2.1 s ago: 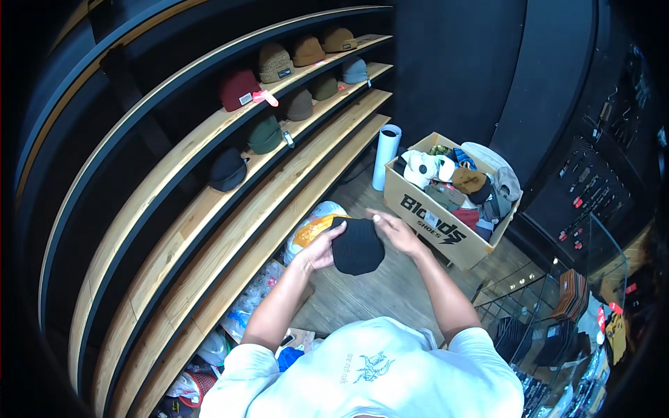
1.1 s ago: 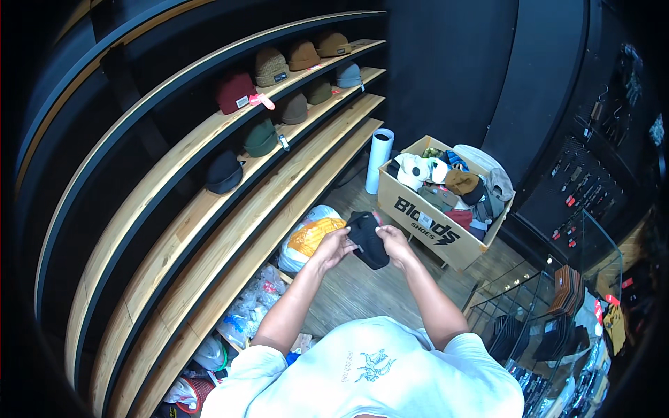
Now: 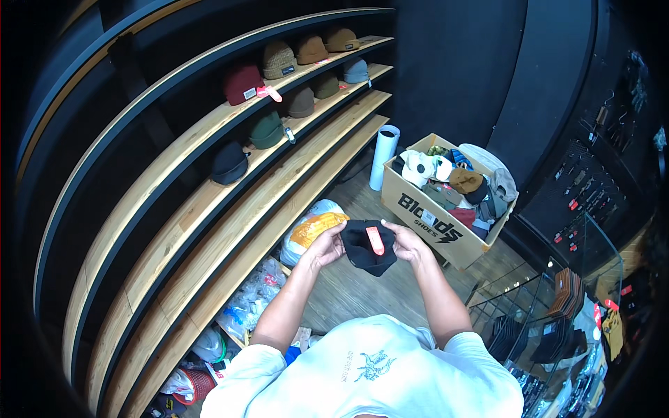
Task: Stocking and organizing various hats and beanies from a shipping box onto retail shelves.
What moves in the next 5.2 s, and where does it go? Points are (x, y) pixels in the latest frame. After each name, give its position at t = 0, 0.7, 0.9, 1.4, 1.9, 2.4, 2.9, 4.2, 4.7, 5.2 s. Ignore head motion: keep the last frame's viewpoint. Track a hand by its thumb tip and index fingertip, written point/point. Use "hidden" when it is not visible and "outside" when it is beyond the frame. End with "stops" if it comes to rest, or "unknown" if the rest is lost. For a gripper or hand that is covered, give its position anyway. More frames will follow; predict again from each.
black beanie with red tag: (368, 247) (362, 235) (361, 231) (371, 230) (366, 224) (348, 214) (350, 211) (387, 232) (368, 242) (303, 284)
left hand: (345, 223)/(354, 223) (353, 213)/(354, 205) (347, 210)/(348, 202) (336, 212)/(339, 210) (336, 212)/(339, 204) (312, 210)/(341, 200) (328, 209)/(353, 209) (372, 227)/(371, 233) (353, 242)/(356, 236) (286, 295)/(283, 288)
right hand: (382, 223)/(372, 226) (369, 243)/(379, 223) (372, 241)/(376, 242) (394, 216)/(382, 221) (390, 219)/(390, 208) (367, 241)/(363, 212) (341, 232)/(343, 224) (395, 219)/(401, 220) (375, 227)/(377, 225) (307, 261)/(309, 265)

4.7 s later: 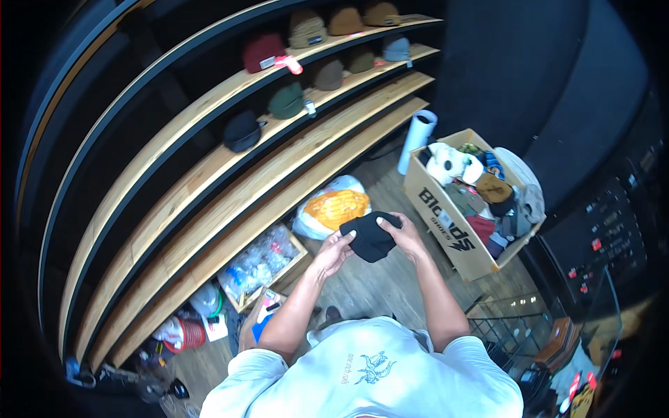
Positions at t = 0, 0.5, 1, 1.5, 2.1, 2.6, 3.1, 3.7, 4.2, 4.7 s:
black beanie with red tag: (370, 236) (298, 263) (269, 278) (262, 272) (256, 266) (259, 244) (244, 232) (293, 253) (299, 288) (294, 246)
crumpled clear plastic bag with red print: (278, 247) (278, 247) (278, 247) (276, 249) (276, 246) (260, 262) (260, 257) hidden hidden hidden
left hand: (353, 234)/(359, 227) (278, 271)/(278, 262) (258, 279)/(257, 273) (252, 276)/(254, 270) (257, 268)/(251, 266) (250, 261)/(253, 250) (250, 260)/(253, 241) (285, 311)/(302, 305) (287, 304)/(266, 250) (244, 257)/(269, 206)
right hand: (380, 223)/(385, 219) (306, 241)/(309, 245) (294, 267)/(296, 269) (278, 255)/(276, 247) (289, 253)/(290, 242) (279, 276)/(279, 255) (270, 267)/(276, 250) (299, 274)/(310, 259) (311, 284)/(314, 252) (319, 241)/(309, 232)

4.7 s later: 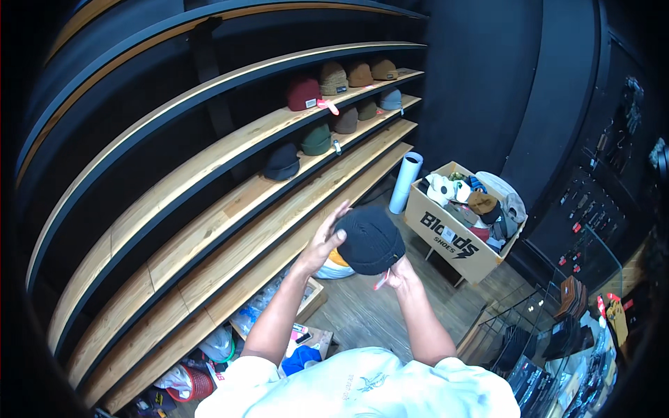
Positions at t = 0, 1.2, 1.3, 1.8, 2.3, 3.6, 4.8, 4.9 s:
black beanie with red tag: (370, 239) (384, 200) (386, 200) (379, 191) (381, 165) (376, 140) stops
left hand: (349, 239)/(350, 206) (386, 196)/(372, 189) (388, 196)/(373, 190) (380, 187)/(369, 179) (374, 171)/(369, 165) (376, 134)/(368, 132) stops
right hand: (383, 237)/(369, 235) (398, 200)/(390, 197) (395, 203)/(389, 197) (388, 204)/(382, 186) (388, 173)/(387, 163) (384, 135)/(383, 135) (389, 145)/(387, 137) (390, 144)/(390, 136)

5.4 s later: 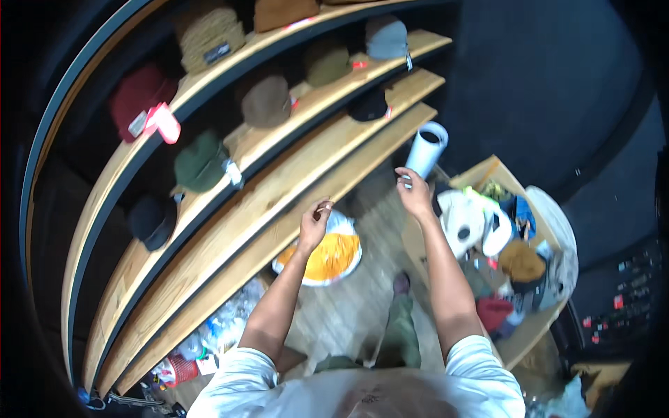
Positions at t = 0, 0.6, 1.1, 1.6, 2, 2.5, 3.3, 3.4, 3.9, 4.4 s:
maroon beanie: (493, 312) (493, 312) (485, 309) (495, 304) (432, 340) (358, 348) (380, 370) (376, 368) (349, 361) (326, 346)
left hand: (332, 206)/(332, 198) (427, 294)/(432, 285) (457, 302)/(458, 297) (487, 300)/(486, 277) (423, 354)/(448, 307) (318, 326)/(343, 318) (348, 379)/(372, 352) (358, 376)/(372, 349) (344, 354)/(362, 338) (316, 332)/(337, 325)
right hand: (403, 184)/(402, 172) (478, 320)/(479, 313) (478, 315)/(482, 306) (466, 346)/(476, 337) (425, 361)/(470, 323) (373, 364)/(388, 332) (412, 361)/(414, 339) (412, 358)/(412, 341) outside/(345, 403) outside/(281, 411)

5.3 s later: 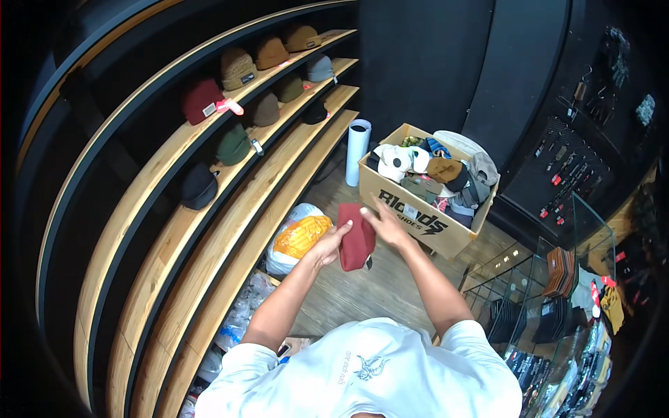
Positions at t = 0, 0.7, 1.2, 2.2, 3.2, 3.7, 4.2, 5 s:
maroon beanie: (355, 236) (362, 246) (356, 247) (357, 230) (334, 212) (357, 222) (348, 221) (364, 223)
left hand: (350, 222)/(357, 225) (361, 232)/(367, 222) (360, 240)/(368, 228) (346, 210)/(359, 213) (341, 209)/(355, 207) (344, 215)/(359, 212) (331, 213)/(350, 208) (343, 214)/(354, 208)
right hand: (365, 212)/(371, 200) (368, 232)/(362, 209) (375, 236)/(364, 213) (368, 173)/(374, 154) (356, 218)/(360, 194) (370, 211)/(373, 200) (381, 220)/(390, 206) (380, 221)/(378, 207)

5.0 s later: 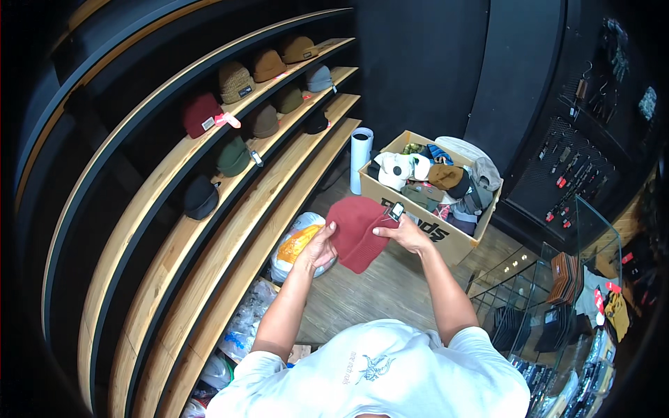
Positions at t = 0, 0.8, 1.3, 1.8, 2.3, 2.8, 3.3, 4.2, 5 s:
maroon beanie: (359, 232) (359, 237) (357, 245) (360, 254) (356, 253) (358, 251) (360, 224) (360, 251) (367, 238)
left hand: (336, 224)/(349, 217) (344, 225)/(355, 219) (340, 234)/(353, 229) (343, 235)/(356, 229) (339, 238)/(353, 233) (336, 232)/(350, 231) (345, 222)/(353, 221) (339, 234)/(352, 229) (340, 226)/(355, 224)
right hand: (374, 231)/(373, 216) (381, 200)/(389, 176) (367, 219)/(363, 188) (362, 226)/(364, 209) (374, 213)/(375, 198) (367, 234)/(360, 229) (347, 257)/(343, 242) (371, 230)/(374, 213) (348, 271)/(343, 250)

